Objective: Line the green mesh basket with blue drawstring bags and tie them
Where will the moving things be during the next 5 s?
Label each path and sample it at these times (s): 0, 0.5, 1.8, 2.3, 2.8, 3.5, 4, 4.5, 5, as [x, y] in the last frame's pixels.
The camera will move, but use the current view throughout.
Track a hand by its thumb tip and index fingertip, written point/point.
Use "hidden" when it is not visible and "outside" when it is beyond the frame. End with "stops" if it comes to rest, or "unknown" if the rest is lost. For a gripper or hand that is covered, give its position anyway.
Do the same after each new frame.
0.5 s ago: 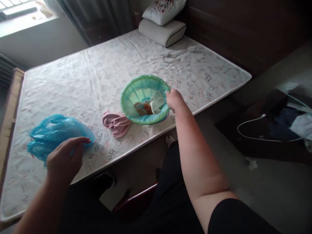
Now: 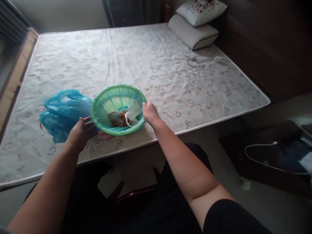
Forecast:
blue drawstring bag: [119, 111] [126, 114] [118, 110] [123, 112] [125, 112] [122, 112] [122, 112] stops
right hand: [144, 102]/[142, 106] [145, 104]/[144, 105] [150, 95]/[150, 92] [156, 106]/[157, 100] [152, 112]/[152, 107] [150, 110]/[152, 105] [155, 106]/[156, 100] [156, 106]/[156, 101] [149, 104]/[151, 105]

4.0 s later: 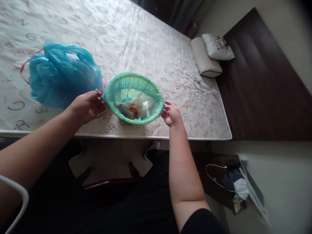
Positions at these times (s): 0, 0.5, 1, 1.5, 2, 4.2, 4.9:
green mesh basket: [134, 99] [134, 99] [134, 99] [138, 100] [144, 109] [126, 87] [126, 87]
blue drawstring bag: [133, 99] [135, 100] [134, 99] [136, 102] [139, 111] [140, 94] [126, 89]
left hand: [99, 92]/[99, 94] [111, 106]/[110, 104] [107, 102]/[103, 100] [104, 99]/[101, 99] [114, 105]/[113, 102] [158, 111]/[156, 107] unknown
right hand: [164, 107]/[166, 102] [164, 108]/[166, 103] [160, 102]/[160, 104] [157, 108]/[157, 105] [158, 108]/[159, 105] [148, 99]/[149, 100] [182, 93]/[177, 98]

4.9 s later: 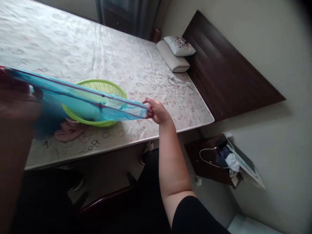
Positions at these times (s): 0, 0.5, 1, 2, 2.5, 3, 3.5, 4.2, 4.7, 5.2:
blue drawstring bag: [90, 104] [107, 103] [107, 108] [97, 113] [108, 110] [95, 112] [101, 108] [86, 111] [86, 110] [91, 114]
right hand: [145, 95]/[145, 100] [141, 89]/[139, 85] [106, 109]/[110, 104] [113, 111]/[114, 106] [136, 93]/[139, 91] [115, 106]/[118, 104] [177, 92]/[185, 93] [114, 101]/[120, 95] [130, 94]/[138, 95] [129, 93]/[132, 95]

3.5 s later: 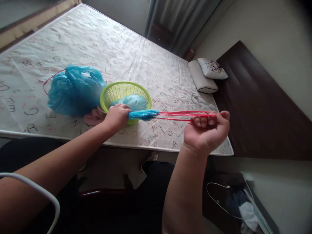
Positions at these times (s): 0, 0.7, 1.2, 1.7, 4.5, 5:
blue drawstring bag: [134, 107] [131, 108] [125, 106] [126, 110] [133, 110] [136, 109]
left hand: [127, 115]/[132, 115] [152, 127]/[157, 99] [150, 122]/[156, 123] [154, 127]/[156, 125] unknown
right hand: [215, 115]/[222, 118] [157, 107]/[161, 103] [166, 103]/[171, 105] [167, 103]/[167, 104] [157, 109]/[155, 113] [159, 111]/[161, 114]

